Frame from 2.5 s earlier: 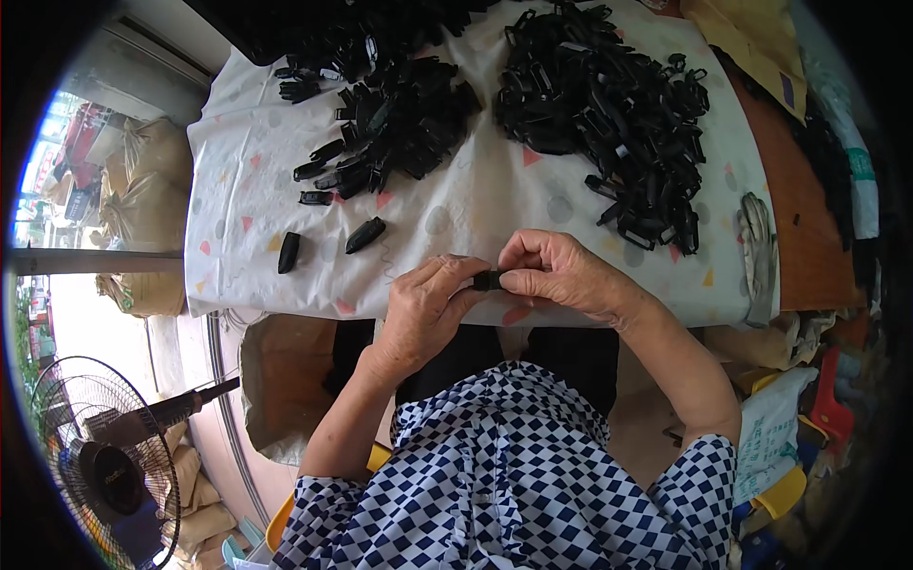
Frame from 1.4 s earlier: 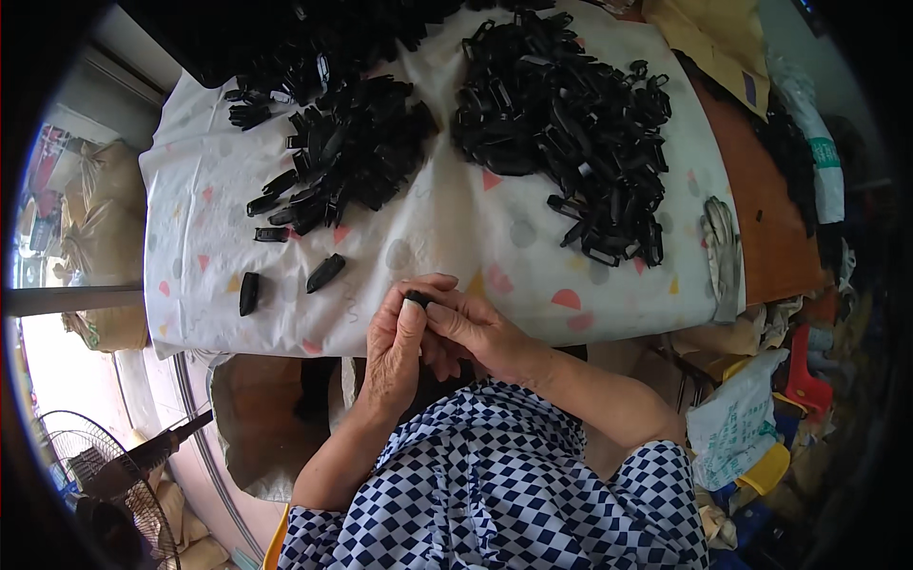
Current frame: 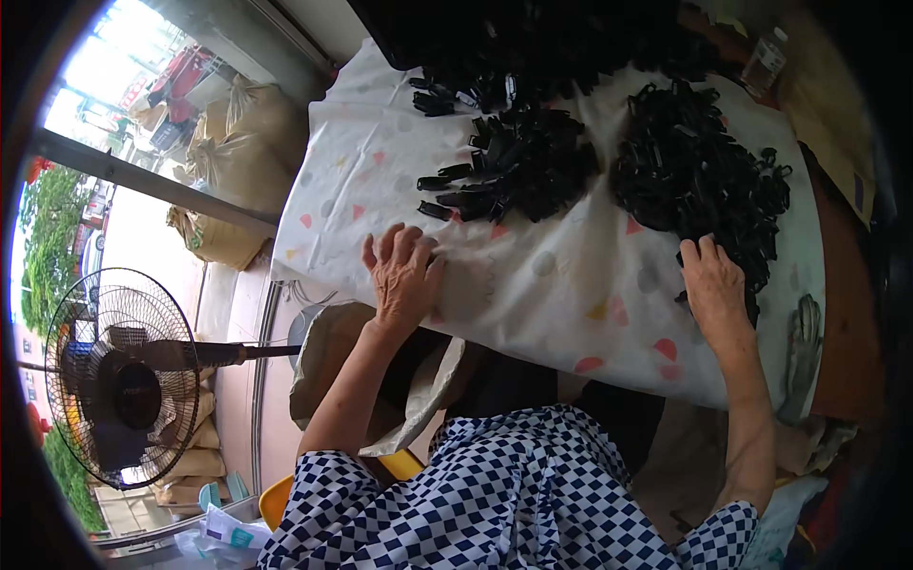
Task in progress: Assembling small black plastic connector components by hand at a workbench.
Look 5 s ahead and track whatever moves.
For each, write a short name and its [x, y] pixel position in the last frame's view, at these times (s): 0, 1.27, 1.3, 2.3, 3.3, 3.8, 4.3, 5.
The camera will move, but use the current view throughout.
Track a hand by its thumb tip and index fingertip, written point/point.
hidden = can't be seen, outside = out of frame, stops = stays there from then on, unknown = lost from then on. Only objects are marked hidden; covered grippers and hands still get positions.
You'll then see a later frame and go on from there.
black plastic connector shell: [434, 211] [432, 212] [433, 213] [564, 317] [559, 363] [557, 324] [532, 300] hidden
black plastic loop clip: hidden [624, 260] [620, 259] [598, 319] hidden hidden hidden hidden
left hand: [437, 263]/[432, 242] [438, 226]/[433, 202] [438, 226]/[434, 204] [557, 330]/[571, 305] [546, 376]/[553, 357] [555, 345]/[557, 327] [537, 308]/[558, 301] [452, 214]/[448, 205]
right hand: [700, 266]/[695, 259] [630, 270]/[632, 257] [625, 270]/[627, 258] [600, 324]/[601, 308] [571, 368]/[575, 368] [575, 321]/[545, 328] [544, 319]/[522, 328] [689, 283]/[695, 274]

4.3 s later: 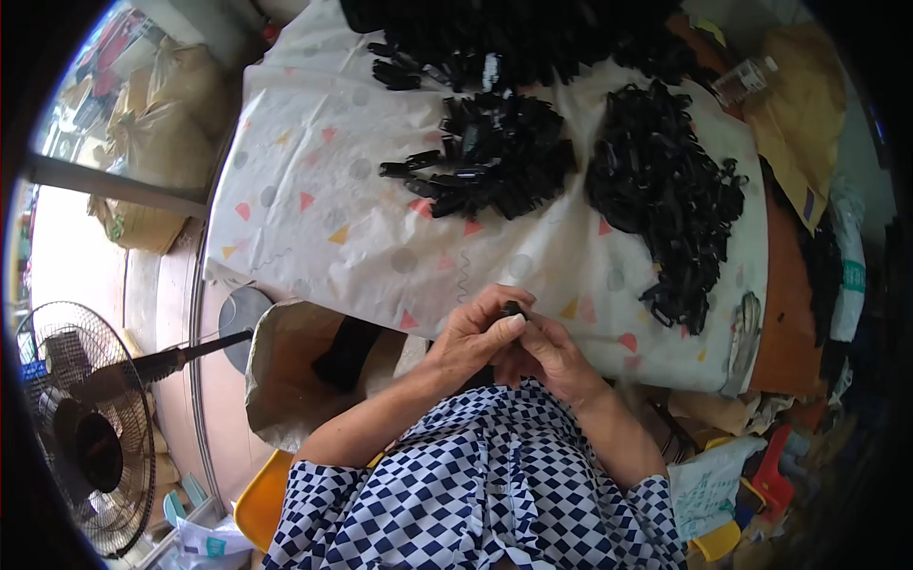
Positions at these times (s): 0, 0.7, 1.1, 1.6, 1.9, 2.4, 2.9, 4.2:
black plastic connector shell: hidden hidden [501, 272] [525, 306] [522, 315] [510, 338] [521, 330] hidden
black plastic loop clip: hidden [644, 269] [617, 276] [578, 312] [556, 318] hidden hidden hidden
left hand: [519, 317]/[534, 305] [408, 203]/[405, 193] [515, 286]/[512, 262] [538, 322]/[536, 300] [524, 328]/[525, 305] [505, 347]/[511, 325] [516, 336]/[513, 321] [414, 205]/[425, 200]
right hand: [523, 325]/[495, 330] [646, 279]/[654, 273] [605, 283]/[618, 263] [563, 321]/[573, 305] [552, 329]/[556, 315] [530, 335]/[536, 332] [540, 328]/[496, 330] [632, 280]/[643, 266]

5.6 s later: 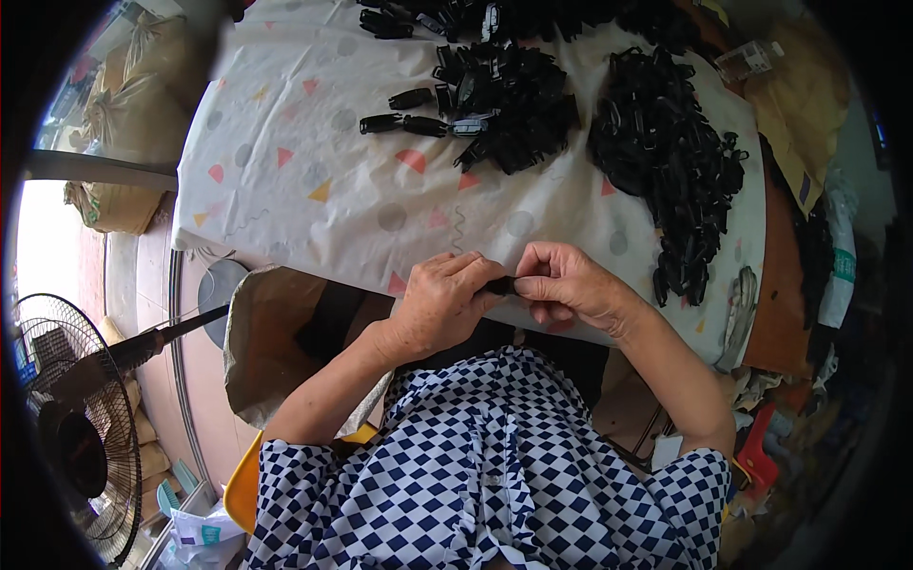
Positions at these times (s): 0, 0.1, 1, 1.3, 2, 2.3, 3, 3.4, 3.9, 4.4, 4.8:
black plastic connector shell: [498, 285] [500, 288] [473, 336] hidden hidden hidden hidden hidden hidden hidden hidden
black plastic connector shell: [379, 124] [379, 124] [379, 124] [379, 124] [391, 141] [467, 232] [474, 257] [486, 283] [556, 301] [589, 301] hidden
black plastic loop clip: hidden hidden hidden hidden [621, 262] [527, 234] [504, 252] [505, 282] hidden hidden hidden
left hand: [493, 299]/[494, 276] [496, 301]/[498, 278] [470, 341]/[471, 321] [328, 345]/[316, 329] [392, 154]/[400, 131] [475, 253]/[476, 207] [474, 273]/[478, 240] [476, 295]/[487, 265] [542, 319]/[547, 291] [595, 311]/[596, 303] [412, 171]/[419, 152]
right hand: [518, 285]/[524, 280] [520, 286]/[522, 282] [492, 354]/[479, 337] [638, 296]/[655, 276] [631, 260]/[634, 226] [551, 236]/[554, 223] [514, 247]/[524, 236] [509, 278]/[511, 264] [571, 295]/[550, 284] [586, 311]/[557, 315] [664, 277]/[670, 262]

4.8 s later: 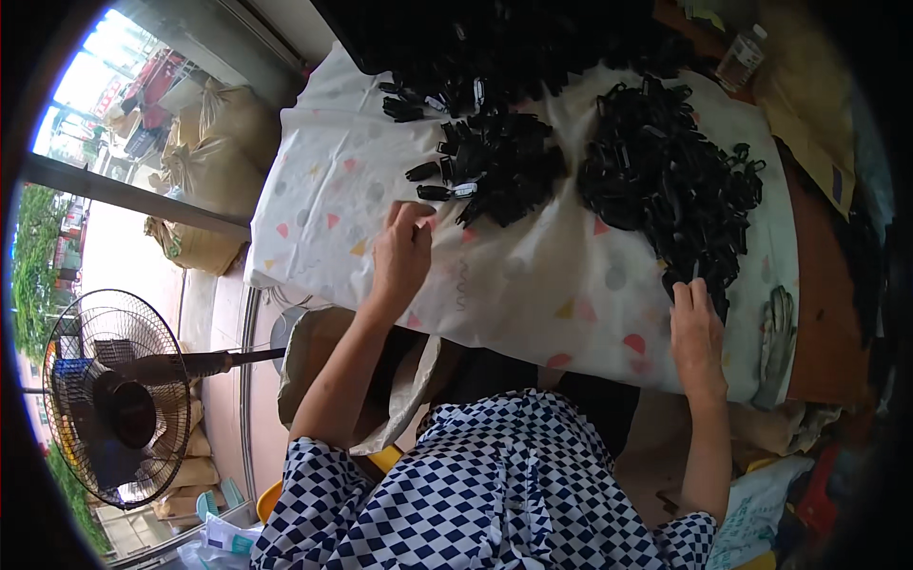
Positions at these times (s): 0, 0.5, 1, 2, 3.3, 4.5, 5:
black plastic connector shell: [434, 192] [419, 195] [483, 274] [547, 343] [405, 361] hidden hidden
black plastic loop clip: hidden [666, 272] [566, 263] [575, 339] hidden hidden hidden
black plastic loop clip: hidden hidden hidden hidden hidden [651, 260] [629, 276]
left hand: [427, 229]/[431, 213] [423, 209]/[426, 183] [498, 288]/[503, 261] [541, 353]/[550, 330] [406, 366]/[422, 368] [483, 236]/[480, 220] [529, 297]/[531, 279]
right hand: [678, 308]/[680, 291] [673, 274]/[672, 249] [588, 252]/[582, 235] [563, 342]/[567, 339] [412, 380]/[403, 380] [662, 272]/[658, 264] [639, 286]/[636, 265]

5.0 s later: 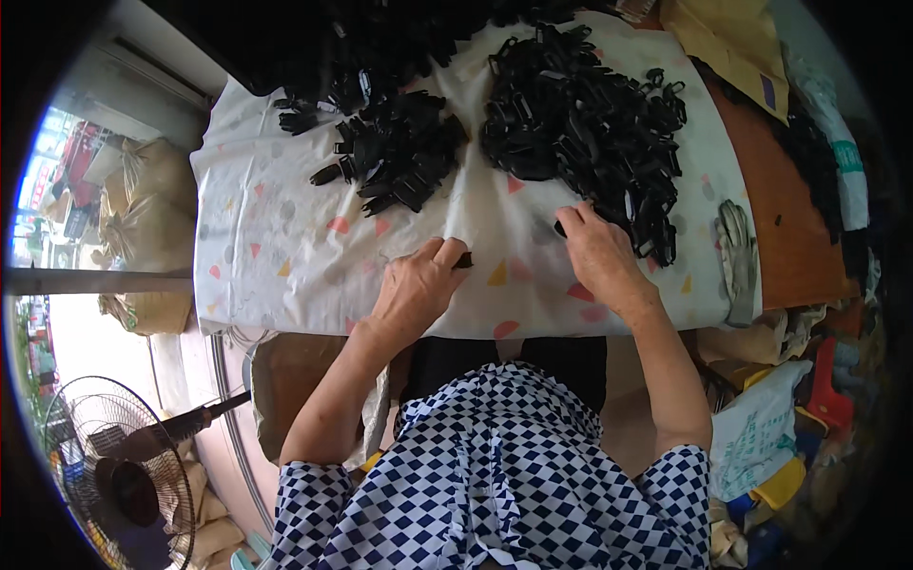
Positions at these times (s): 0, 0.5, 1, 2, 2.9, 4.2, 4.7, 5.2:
black plastic connector shell: [461, 259] [494, 276] [496, 284] [458, 293] hidden hidden hidden hidden
black plastic loop clip: [562, 228] [539, 260] [527, 274] hidden hidden hidden hidden hidden
black plastic connector shell: hidden hidden hidden hidden hidden [462, 279] [449, 314] [378, 319]
black plastic loop clip: hidden hidden hidden hidden hidden [486, 273] [465, 309] hidden
left hand: [462, 274]/[459, 255] [496, 288]/[496, 266] [491, 296]/[497, 273] [452, 304]/[456, 288] [390, 219]/[382, 199] [464, 291]/[460, 269] [447, 330]/[440, 307] [373, 329]/[388, 318]
right hand: [575, 235]/[567, 215] [552, 262]/[554, 254] [532, 274]/[535, 268] [477, 278]/[436, 302] [548, 186]/[546, 173] [496, 262]/[495, 254] [458, 310]/[468, 313] [385, 321]/[363, 334]

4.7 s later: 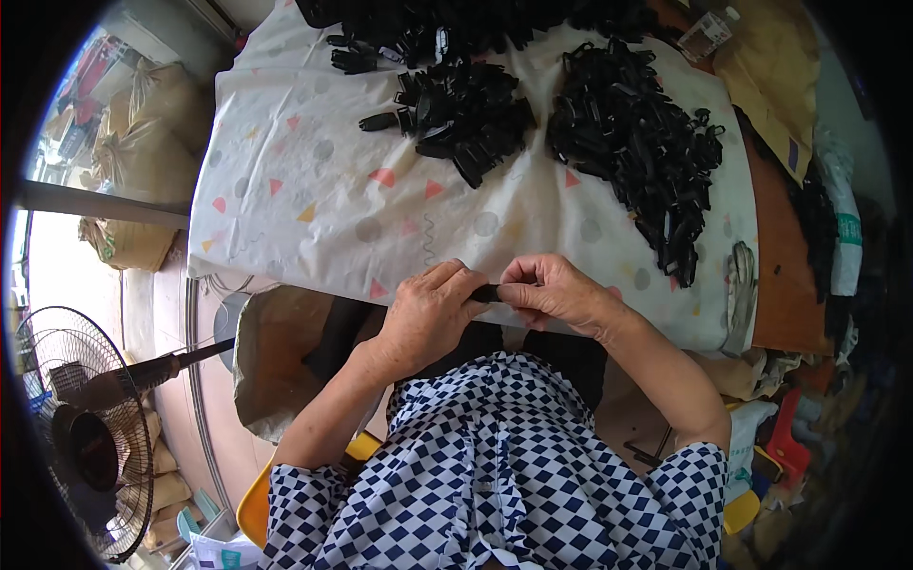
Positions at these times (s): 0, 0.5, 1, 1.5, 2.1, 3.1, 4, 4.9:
black plastic connector shell: [485, 294] [415, 287] hidden hidden hidden hidden hidden hidden
black plastic connector shell: hidden hidden hidden [449, 166] [482, 241] [459, 270] [473, 273] hidden
black plastic loop clip: hidden hidden hidden [575, 185] [520, 245] [476, 269] hidden hidden
left hand: [480, 311]/[479, 285] [412, 297]/[425, 287] [342, 321]/[331, 298] [467, 176]/[442, 168] [483, 258]/[483, 234] [451, 283]/[455, 256] [465, 276]/[472, 257] [425, 175]/[426, 164]
right hand: [497, 292]/[503, 296] [426, 290]/[393, 301] [585, 189]/[589, 171] [581, 195]/[591, 193] [520, 255]/[514, 244] [477, 272]/[476, 270] [497, 263]/[449, 286] [577, 174]/[572, 152]

